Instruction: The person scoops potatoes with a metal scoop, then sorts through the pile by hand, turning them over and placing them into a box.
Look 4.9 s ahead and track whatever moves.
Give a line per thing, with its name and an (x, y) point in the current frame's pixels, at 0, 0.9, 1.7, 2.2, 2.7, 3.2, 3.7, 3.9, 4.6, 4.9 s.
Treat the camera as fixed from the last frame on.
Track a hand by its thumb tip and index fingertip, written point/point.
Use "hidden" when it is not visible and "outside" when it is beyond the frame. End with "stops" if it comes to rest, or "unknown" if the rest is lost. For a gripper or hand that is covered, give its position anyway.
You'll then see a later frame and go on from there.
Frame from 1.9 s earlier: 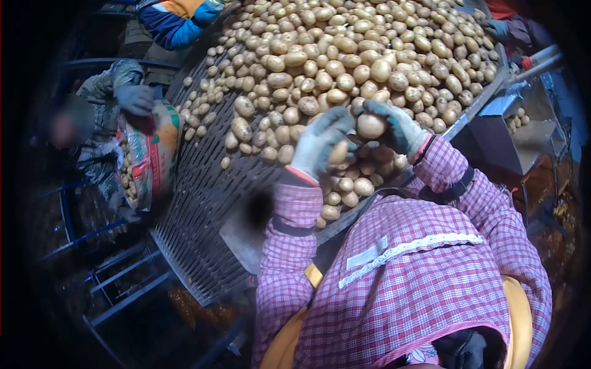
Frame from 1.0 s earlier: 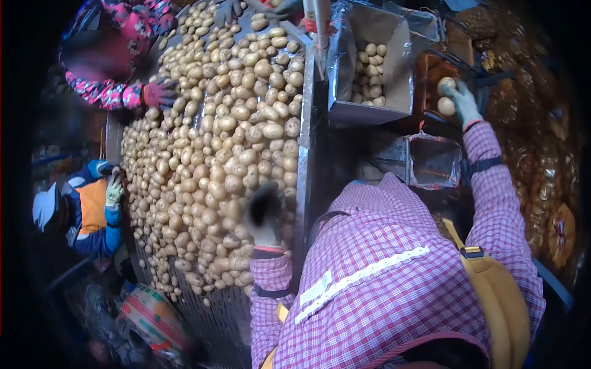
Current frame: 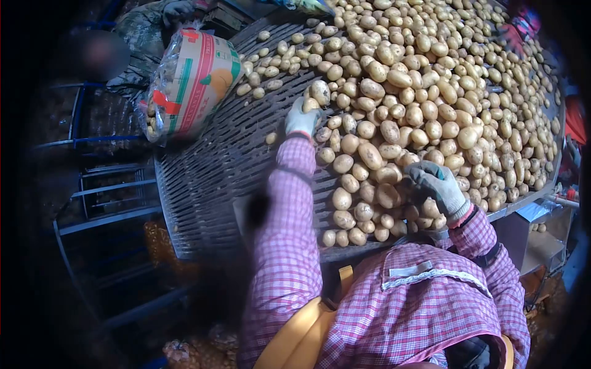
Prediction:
pale blemished potato: (319, 92) (421, 150) (531, 298) hidden hidden hidden hidden hidden hidden hidden
large pear-shaped potato: (430, 208) (451, 165) hidden hidden hidden hidden hidden hidden hidden hidden
round tan potato: hidden hidden hidden hidden hidden (337, 199) (362, 185) (424, 187) (556, 253) hidden
oval tan potato: hidden hidden hidden hidden (373, 163) (368, 164) (438, 201) (470, 217) (548, 269) hidden
left hand: (318, 113)/(309, 99) (415, 130)/(421, 121) (501, 234)/(502, 228) (448, 239)/(451, 233) (393, 217)/(396, 199) (346, 202)/(335, 185) (349, 169)/(368, 168) (420, 169)/(429, 166) (515, 227)/(511, 217) (494, 235)/(495, 219)
right hand: (416, 174)/(408, 170) (472, 153)/(443, 145) (537, 311)/(536, 303) (517, 205)/(510, 196) (427, 189)/(420, 182) (377, 182)/(376, 171) (426, 193)/(420, 184) (456, 205)/(448, 188) (558, 260)/(559, 249) (532, 299)/(540, 291)

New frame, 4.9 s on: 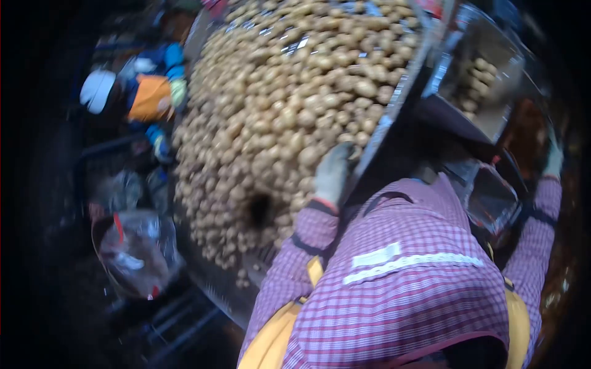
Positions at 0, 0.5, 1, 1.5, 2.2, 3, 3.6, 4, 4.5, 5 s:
oval pale potato: hidden hidden hidden hidden hidden (261, 186) (244, 202) (247, 200) (261, 195) (277, 190)
left hand: (356, 161)/(351, 146) (302, 195)/(309, 185) (211, 200)/(204, 197) (204, 192)/(193, 189) (239, 186)/(229, 178) (255, 182)/(239, 173) (221, 208)/(232, 183) (244, 198)/(232, 193) (236, 198)/(239, 188) (210, 153)/(199, 147)
right hand: (549, 142)/(550, 125) (288, 124)/(289, 112) (289, 134)/(286, 120) (287, 134)/(285, 121) (250, 168)/(245, 168) (256, 180)/(253, 180) (241, 204)/(238, 196) (255, 192)/(254, 191) (244, 192)/(245, 188) (266, 186)/(261, 182)

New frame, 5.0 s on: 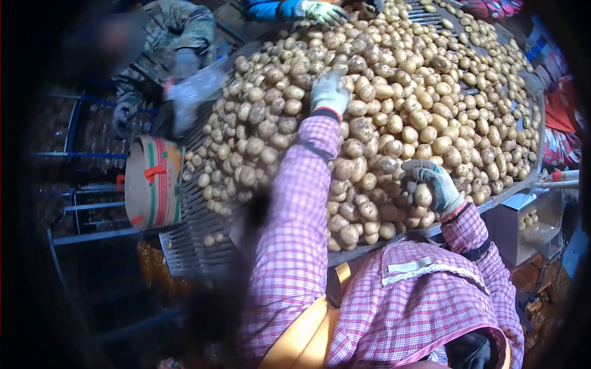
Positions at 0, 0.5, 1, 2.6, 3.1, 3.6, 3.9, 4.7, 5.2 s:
oval pale potato: (423, 196) (431, 184) hidden hidden hidden hidden hidden hidden hidden
large dirt-spotted potato: hidden (419, 157) (471, 190) hidden hidden hidden hidden hidden hidden
oval yellow potato: hidden hidden hidden hidden hidden (454, 179) (457, 177) (544, 253) (549, 250)
large tan potato: hidden hidden hidden hidden hidden (391, 88) (426, 115) (557, 242) hidden
left hand: (348, 87)/(340, 69) (416, 150)/(422, 138) (455, 168)/(463, 161) (392, 220)/(392, 209) (365, 151)/(363, 142) (394, 92)/(390, 79) (421, 108)/(425, 101) (450, 193)/(450, 178) (447, 191)/(446, 177)
right hand: (414, 182)/(407, 172) (430, 150)/(416, 150) (484, 189)/(471, 187) (477, 118)/(480, 113) (415, 126)/(418, 114) (455, 156)/(449, 152) (459, 146)/(445, 142) (562, 243)/(555, 236) (553, 254)/(552, 242)

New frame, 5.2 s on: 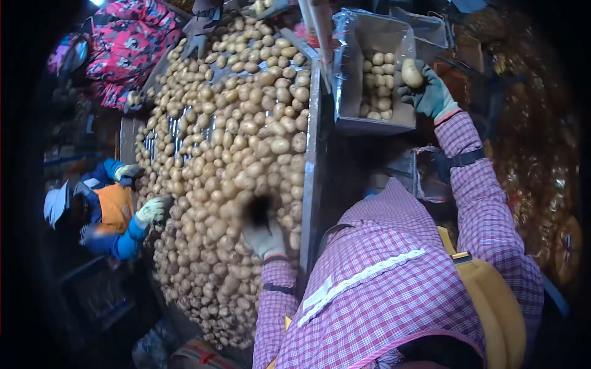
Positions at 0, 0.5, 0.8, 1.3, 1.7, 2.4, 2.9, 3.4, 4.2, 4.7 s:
oval pale potato: hidden hidden hidden hidden hidden (186, 217) (206, 234) (202, 232) hidden hidden
small yellow potato: hidden hidden hidden hidden hidden (205, 135) (223, 129) (251, 122) hidden hidden
left hand: (271, 217)/(262, 211) (268, 218)/(258, 213) (260, 213)/(233, 211) (242, 156)/(221, 146) (193, 172)/(187, 165) (179, 218)/(182, 207) (206, 225)/(204, 228) (203, 218)/(202, 218) (266, 200)/(270, 193) (217, 204)/(216, 198)
right hand: (422, 67)/(402, 67) (295, 104)/(292, 102) (228, 155)/(229, 148) (207, 130)/(211, 128) (210, 153)/(212, 144) (194, 130)/(199, 136) (200, 124)/(195, 120) (238, 116)/(227, 116) (272, 124)/(270, 115) (242, 171)/(236, 161)

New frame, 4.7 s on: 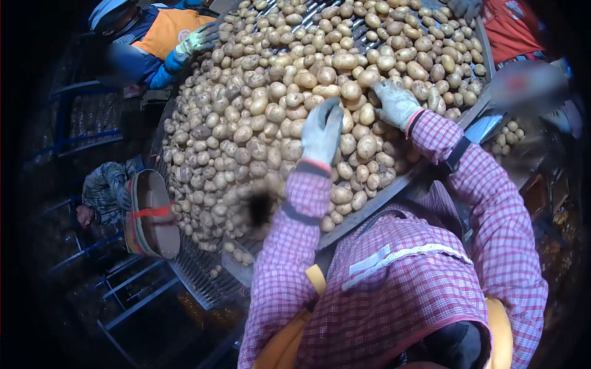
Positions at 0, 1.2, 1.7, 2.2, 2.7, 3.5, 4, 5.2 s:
oval tan potato: hidden hidden hidden hidden (415, 105) (405, 183) (534, 221) hidden
long yellow potato: hidden hidden hidden hidden hidden (383, 174) (542, 202) hidden
left hand: (338, 111)/(336, 104) (372, 131)/(390, 136) (432, 145)/(437, 145) (316, 148)/(321, 141) (339, 95)/(329, 91) (366, 138)/(365, 130) (361, 106)/(351, 93) (300, 127)/(292, 117)
right hand: (378, 104)/(377, 89) (452, 109)/(431, 116) (488, 119)/(483, 110) (342, 70)/(338, 59) (407, 95)/(402, 83) (395, 161)/(383, 168) (547, 209)/(542, 199) (344, 75)/(336, 75)

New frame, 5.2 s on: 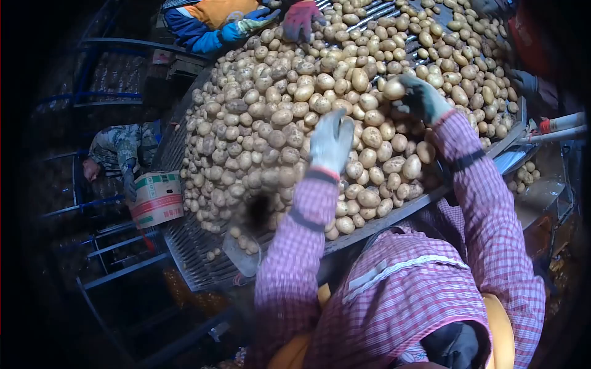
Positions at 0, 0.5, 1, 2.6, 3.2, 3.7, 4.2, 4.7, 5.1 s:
oval yellow potato: (394, 89) (460, 152) (477, 193) hidden hidden hidden hidden hidden hidden
long yellow potato: hidden hidden hidden hidden (423, 125) (480, 217) hidden hidden hidden
oval tan potato: hidden hidden hidden (343, 124) (367, 113) (482, 186) hidden hidden hidden
left hand: (351, 121)/(343, 110) (393, 78)/(382, 62) (467, 127)/(462, 115) (338, 132)/(331, 118) (363, 110)/(365, 109) (464, 172)/(460, 157) (454, 211)/(455, 204) (353, 162)/(352, 150) (354, 114)/(344, 99)
right hand: (399, 82)/(390, 80) (462, 132)/(448, 125) (483, 169)/(474, 152) (385, 135)/(388, 118) (429, 121)/(417, 110) (490, 187)/(474, 177) (549, 233)/(550, 226) (389, 129)/(385, 119) (407, 117)/(405, 113)

